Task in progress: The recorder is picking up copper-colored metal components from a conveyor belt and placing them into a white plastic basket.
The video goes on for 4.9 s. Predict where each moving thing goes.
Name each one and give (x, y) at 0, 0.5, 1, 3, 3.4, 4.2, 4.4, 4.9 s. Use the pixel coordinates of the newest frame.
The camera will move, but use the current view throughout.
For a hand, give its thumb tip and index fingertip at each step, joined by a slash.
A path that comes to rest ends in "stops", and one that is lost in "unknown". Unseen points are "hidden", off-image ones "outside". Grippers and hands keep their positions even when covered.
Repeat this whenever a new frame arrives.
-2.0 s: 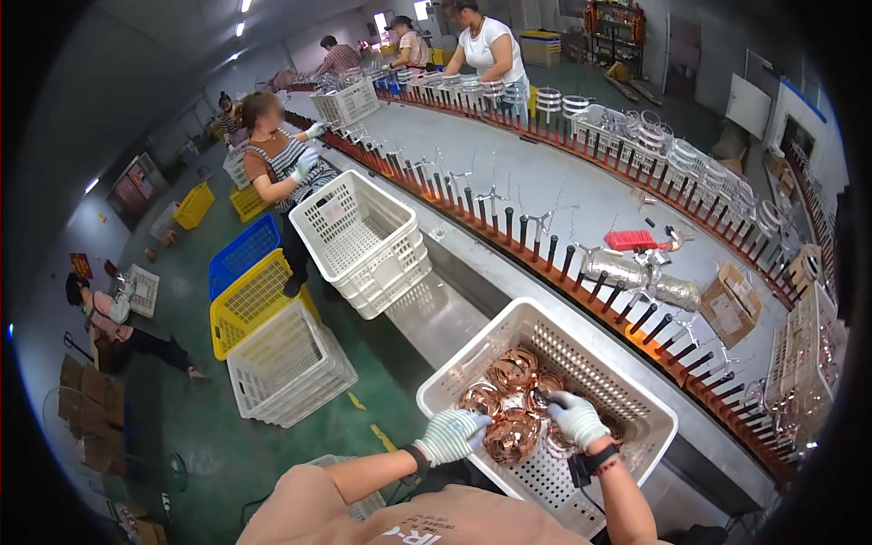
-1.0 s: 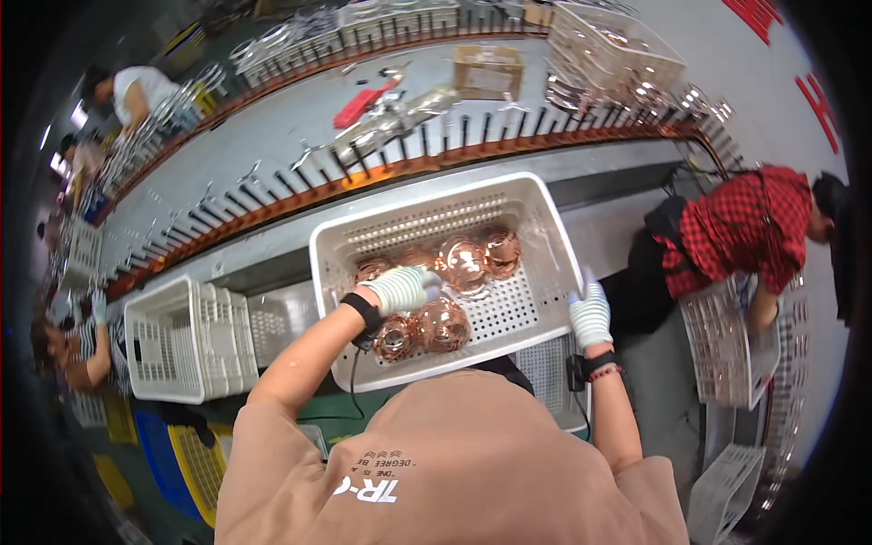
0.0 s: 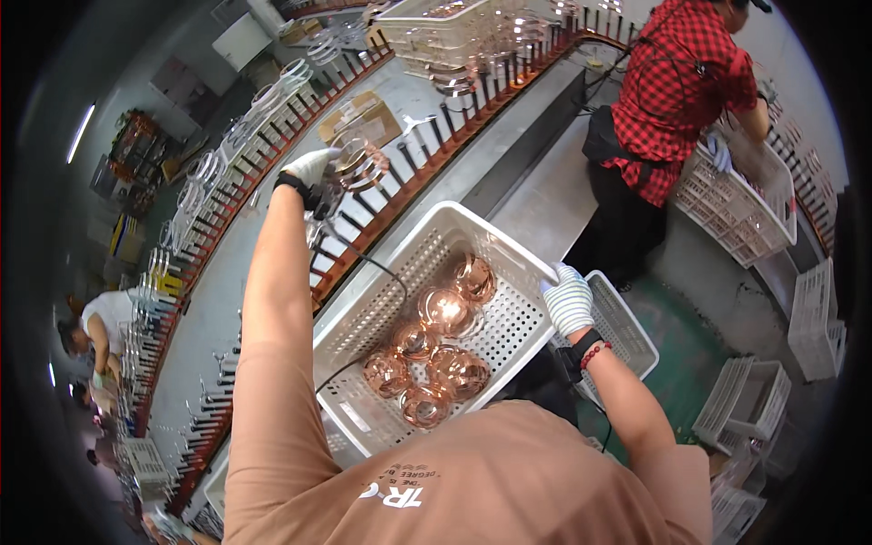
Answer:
bunch of copper rings: (360, 163) (369, 92) (376, 116) (462, 54) (444, 91) (478, 353) (487, 351) (489, 361)
left hand: (339, 149)/(339, 165) (344, 86)/(351, 86) (357, 117)/(360, 122) (442, 55)/(436, 58) (383, 88)/(382, 86) (471, 338)/(467, 332) (462, 345)/(455, 330) (492, 365)/(493, 357)
right hand: (546, 280)/(556, 265) (551, 279)/(559, 264) (541, 275)/(545, 261) (544, 288)/(549, 274) (530, 295)/(533, 277) (541, 288)/(551, 271) (540, 284)/(551, 267) (541, 293)/(550, 277)

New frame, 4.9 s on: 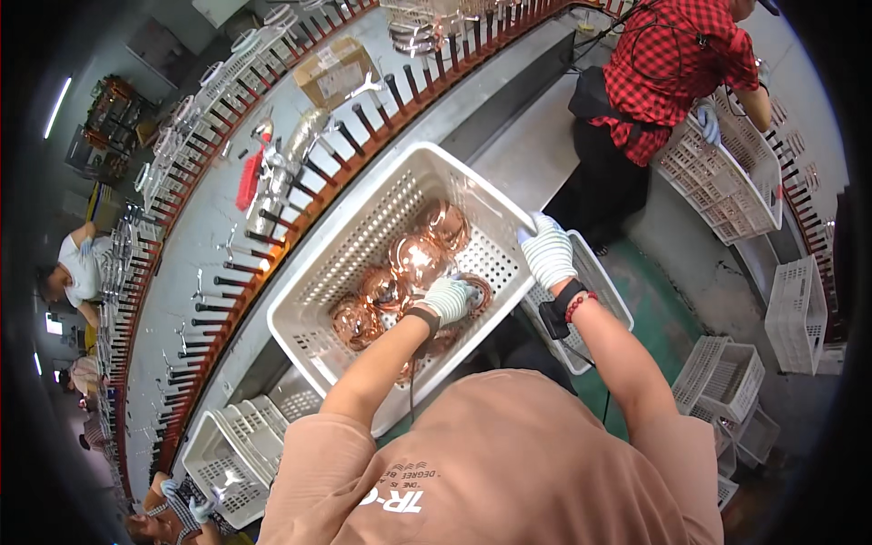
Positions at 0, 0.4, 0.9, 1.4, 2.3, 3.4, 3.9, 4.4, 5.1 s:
bunch of copper rings: (469, 296) (503, 267) stops
bunch of copper rings: (413, 34) (413, 34) (394, 36) (508, 140) (490, 171) (400, 150) (332, 147) (401, 82) (442, 53)
left hand: (470, 305)/(471, 298) (398, 69)/(399, 83) (367, 43)/(360, 35) (458, 149)/(459, 127) (492, 202)/(491, 186) (362, 171)/(370, 147) (305, 156)/(306, 164) (371, 82)/(369, 93) (416, 48)/(417, 50)
right hand: (522, 230)/(531, 217) (531, 223)/(537, 211) (532, 220)/(538, 207) (531, 215)/(538, 207) (489, 185)/(489, 172) (512, 188)/(508, 169) (556, 196)/(550, 171) stops

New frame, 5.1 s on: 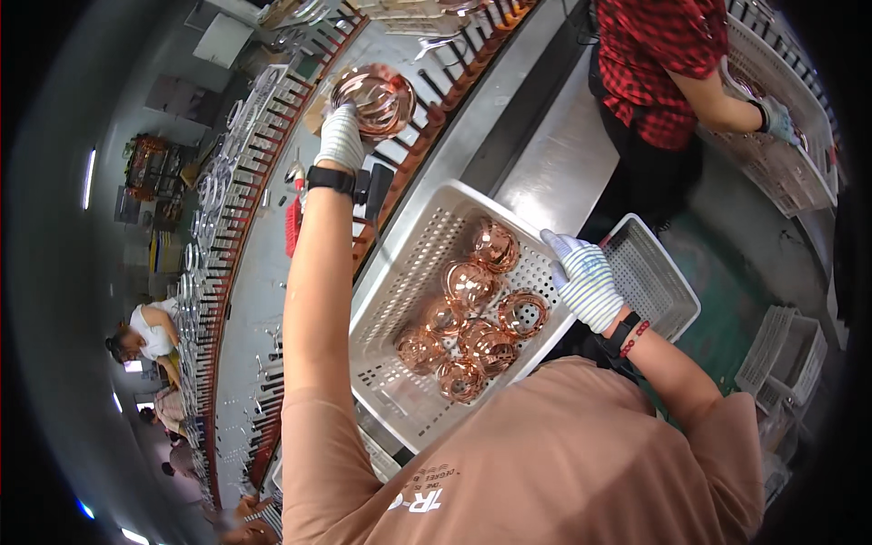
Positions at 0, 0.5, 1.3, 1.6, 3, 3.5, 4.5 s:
bunch of copper rings: (373, 102) (341, 156) (404, 80) (342, 114) (511, 286) (513, 261) (513, 261)
bunch of copper rings: hidden hidden hidden hidden (433, 154) (435, 151) (378, 146)
silver pronged metal holder: hidden hidden (577, 185) (586, 204) (564, 147) (509, 147) (503, 158)
left hand: (353, 93)/(361, 89) (343, 160)/(335, 151) (380, 72)/(380, 66) (340, 112)/(334, 99) (497, 284)/(500, 258) (418, 166)/(425, 163) (391, 168)/(391, 166)
right hand: (563, 263)/(556, 231) (558, 269)/(550, 237) (562, 256)/(559, 228) (582, 214)/(598, 199) (581, 155)/(571, 144) (528, 181)/(516, 174) (529, 190)/(511, 180)

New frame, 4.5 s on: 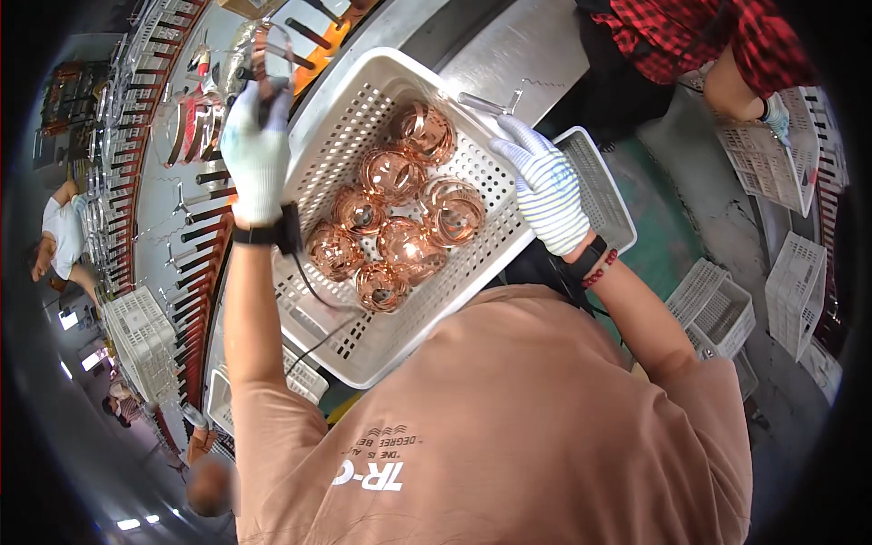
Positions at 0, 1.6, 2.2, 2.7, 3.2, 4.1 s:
bunch of copper rings: (271, 60) (119, 233) (140, 160) (214, 73) outside outside
silver pronged metal holder: (496, 108) (529, 115) (546, 114) (544, 115) (557, 117) (538, 121)
left hand: (293, 97)/(293, 90) (124, 212)/(130, 194) (118, 169)/(121, 161) (165, 108)/(171, 99) unknown
right hand: (521, 166)/(496, 141) (544, 169)/(523, 149) (552, 176)/(534, 148) (531, 172)/(512, 145) (551, 164)/(545, 122) (541, 169)/(522, 142)

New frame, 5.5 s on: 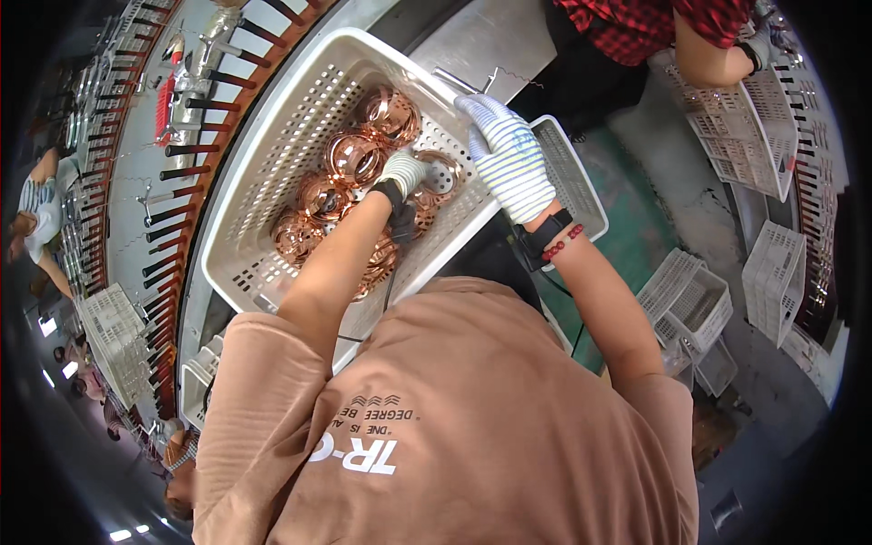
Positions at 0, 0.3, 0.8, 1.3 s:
bunch of copper rings: (435, 177) (436, 172) (422, 177) (409, 183)
silver pronged metal holder: (471, 86) (470, 89) (257, 207) (253, 336)
left hand: (429, 167)/(417, 155) (426, 170)/(417, 141) (248, 227)/(280, 177) (241, 311)/(244, 291)
right hand: (471, 132)/(457, 102) (503, 133)/(480, 106) (314, 241)/(269, 246) outside

